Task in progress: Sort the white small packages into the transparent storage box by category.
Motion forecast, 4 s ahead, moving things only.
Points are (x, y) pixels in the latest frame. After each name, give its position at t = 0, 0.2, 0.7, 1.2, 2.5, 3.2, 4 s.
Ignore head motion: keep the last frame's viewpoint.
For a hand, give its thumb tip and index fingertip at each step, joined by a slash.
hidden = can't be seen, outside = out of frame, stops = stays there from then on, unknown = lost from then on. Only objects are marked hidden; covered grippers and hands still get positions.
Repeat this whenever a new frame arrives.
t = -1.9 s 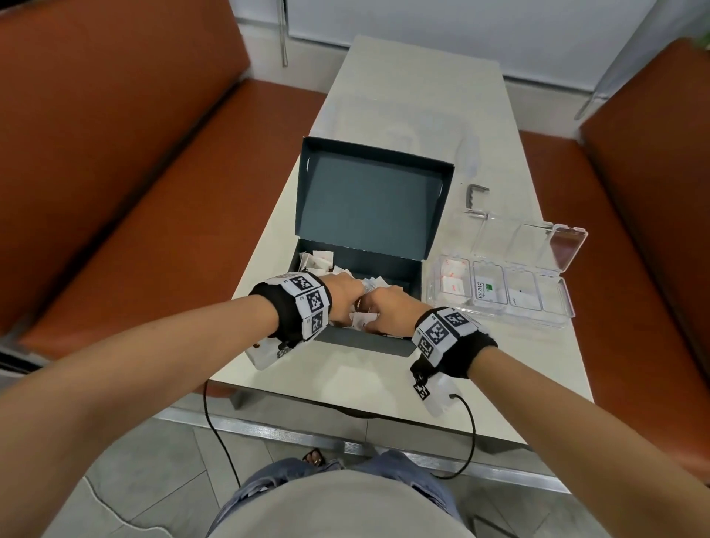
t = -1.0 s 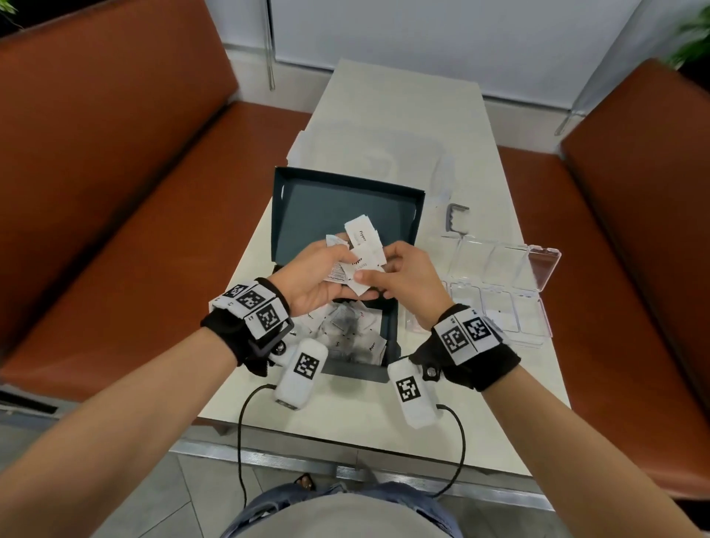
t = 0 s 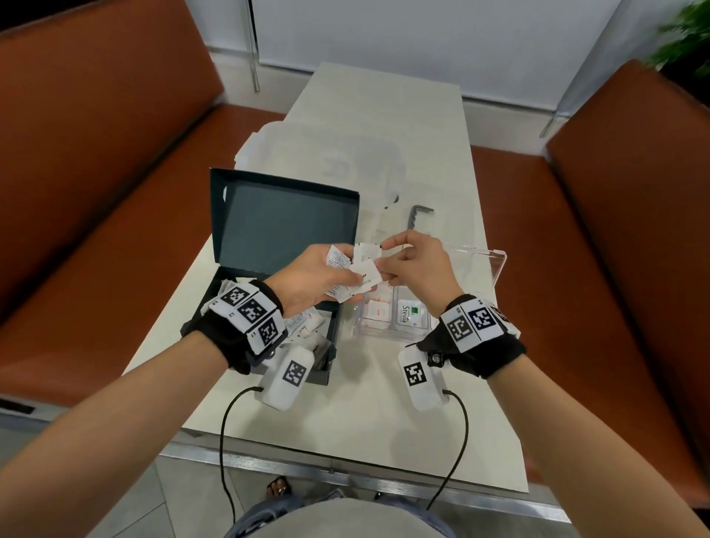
bunch of small white packets: (354, 272) (359, 272) (375, 276) (400, 281) (395, 279) (381, 272) (382, 264)
small white packet with dark print: hidden hidden hidden (449, 298) hidden (445, 321) (445, 321)
left hand: (363, 284)/(374, 262) (365, 287)/(382, 263) (382, 290)/(393, 280) (401, 292)/(412, 275) (414, 296)/(417, 269) (388, 270)/(396, 263) (390, 253)/(401, 256)
right hand: (376, 261)/(383, 250) (382, 260)/(386, 249) (391, 255)/(388, 248) (450, 286)/(451, 279) (412, 274)/(417, 272) (436, 270)/(436, 263) (427, 267)/(423, 261)

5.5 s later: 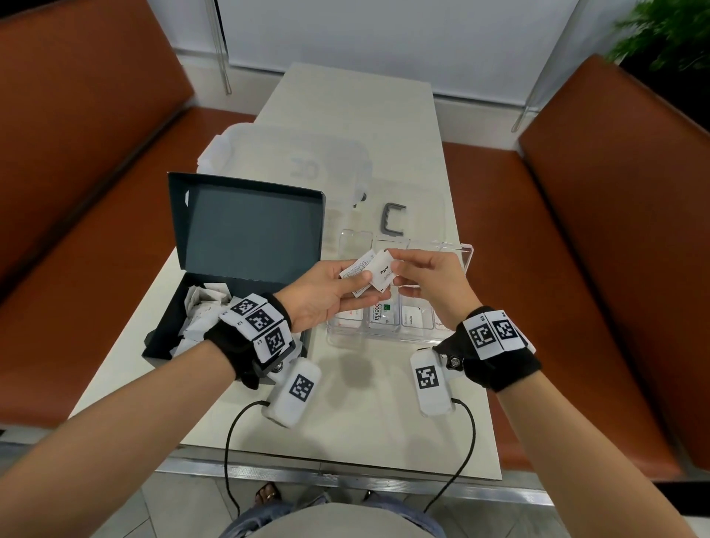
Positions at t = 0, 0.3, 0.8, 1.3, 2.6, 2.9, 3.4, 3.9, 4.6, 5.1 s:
small white packet with dark print: (380, 270) (380, 269) (414, 282) (411, 314) (415, 317) (415, 317) hidden hidden hidden hidden
white and green Stevia packet: hidden hidden (362, 278) (360, 278) (384, 281) (381, 272) (381, 303) stops
left hand: (371, 275)/(383, 270) (370, 259)/(387, 270) (365, 262)/(378, 275) (362, 263)/(374, 275) (369, 275)/(370, 266) (377, 280)/(372, 278) (362, 298)/(367, 295) (361, 297)/(366, 295) (316, 261)/(325, 259) (227, 345)/(229, 333)
right hand: (395, 265)/(388, 254) (393, 262)/(388, 252) (422, 268)/(420, 265) (410, 300)/(403, 298) (398, 271)/(387, 272) (389, 264)/(381, 258) (396, 281)/(389, 279) (392, 284)/(386, 280) (361, 237)/(363, 241) (265, 347)/(265, 337)

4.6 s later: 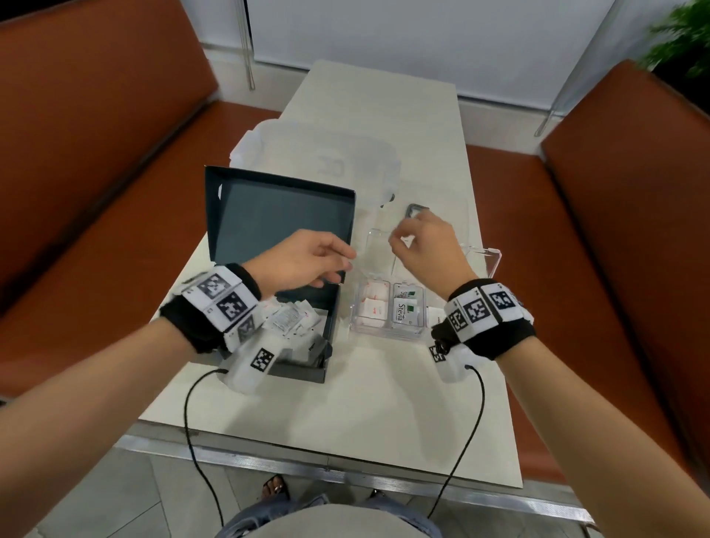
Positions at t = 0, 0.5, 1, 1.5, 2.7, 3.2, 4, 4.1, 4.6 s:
bunch of small white packets: hidden hidden hidden hidden (318, 268) (348, 272) (349, 263) (341, 261) (331, 264)
white packet with orange print: hidden hidden hidden hidden hidden hidden (386, 260) (391, 265) (375, 298)
left hand: (349, 259)/(358, 257) (256, 338)/(257, 326) (274, 353)/(271, 336) (261, 344)/(265, 329) (322, 265)/(330, 264) (369, 278)/(365, 268) (368, 269)/(358, 262) (359, 265)/(348, 261) (346, 266)/(338, 261)
right hand: (393, 237)/(394, 242) (292, 341)/(291, 331) (287, 356)/(290, 337) (294, 356)/(293, 335) (338, 257)/(342, 245) (362, 248)/(357, 240) (383, 248)/(382, 238) (393, 250)/(391, 247) (392, 278)/(381, 278)

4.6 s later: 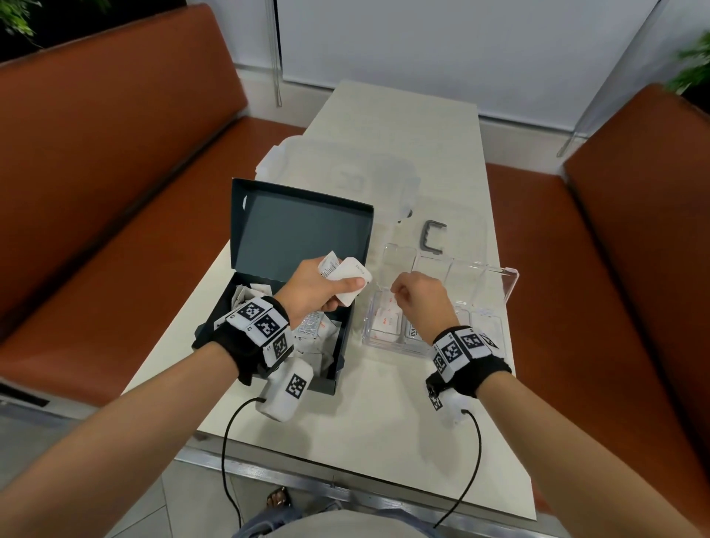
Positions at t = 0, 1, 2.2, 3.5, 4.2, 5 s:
bunch of small white packets: (346, 276) (341, 278) (356, 265) (424, 278) (425, 278) (406, 271)
plain white packet: hidden hidden (389, 273) (487, 339) (491, 349) (491, 349)
left hand: (360, 279)/(353, 274) (355, 281)/(348, 277) (384, 284)/(379, 272) (448, 292)/(446, 287) (429, 282)/(445, 273) (431, 269)/(432, 276)
right hand: (406, 293)/(395, 292) (397, 294)/(389, 294) (404, 268)/(405, 263) (481, 336)/(474, 327) (487, 314)/(479, 319) (460, 288)/(453, 277)

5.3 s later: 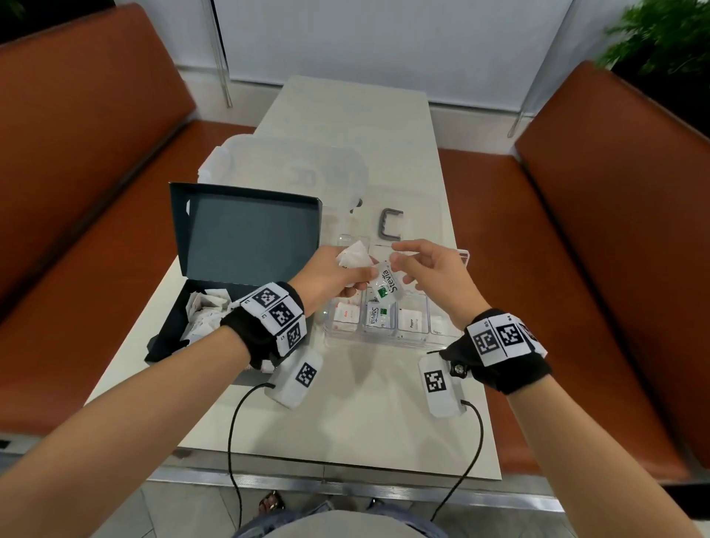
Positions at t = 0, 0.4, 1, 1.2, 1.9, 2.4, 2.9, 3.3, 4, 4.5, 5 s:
bunch of small white packets: (354, 256) (348, 255) (338, 262) (339, 261) (344, 272) (375, 254) (378, 268) (365, 269) (366, 268) (365, 271) (403, 272)
white and green Stevia packet: (385, 285) (382, 288) (378, 314) stops
small white packet with dark print: hidden hidden hidden hidden hidden (383, 266) (422, 301) (411, 316) stops
left hand: (376, 271)/(375, 264) (369, 266)/(367, 266) (359, 272)/(358, 271) (359, 268)/(358, 270) (345, 251)/(365, 265) (377, 238)/(397, 248) (379, 252)/(396, 261) (366, 253)/(382, 263) (366, 254)/(383, 263) (365, 245)/(381, 263) (408, 272)/(411, 271)
right hand: (396, 256)/(394, 246) (391, 272)/(391, 271) (389, 298)/(382, 298) (390, 302)/(384, 296) (382, 254)/(376, 252) (388, 262)/(386, 245) (432, 296)/(420, 293) (422, 304)/(421, 315) (405, 323)/(409, 301) (406, 290)/(402, 280) (420, 259)/(417, 246)

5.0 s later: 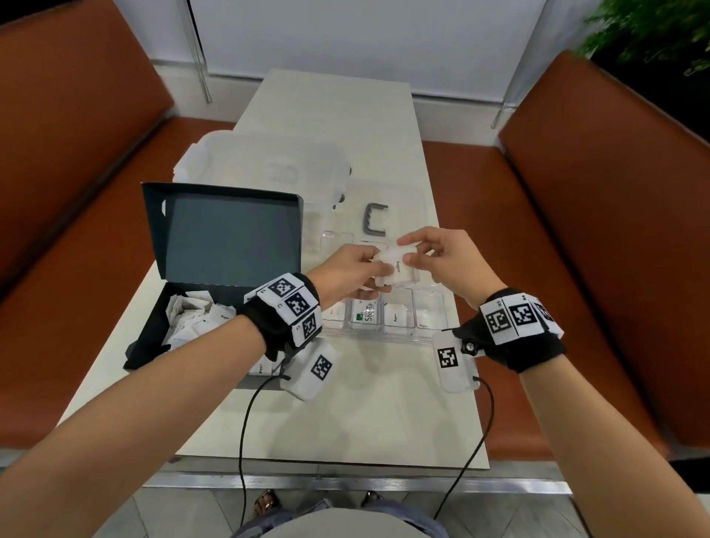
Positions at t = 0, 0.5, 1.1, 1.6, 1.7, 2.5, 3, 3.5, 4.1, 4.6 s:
small white packet with dark print: (401, 265) (442, 294) (426, 312) (424, 322) (425, 322) (422, 320) stops
left hand: (390, 267)/(393, 266) (419, 301)/(417, 297) (395, 330)/(398, 323) (386, 327)/(397, 327) (387, 327)/(398, 327) (303, 277)/(306, 272) (197, 317)/(202, 298) (205, 355)/(215, 318) (204, 350)/(217, 322) (208, 334)/(210, 320)
right hand: (402, 254)/(399, 241) (459, 273)/(451, 276) (434, 299)/(429, 301) (433, 314)/(428, 311) (431, 318)/(427, 315) (322, 268)/(317, 269) (236, 320)/(230, 308) (240, 349)/(245, 328) (237, 365)/(246, 340) (248, 367)/(252, 339)

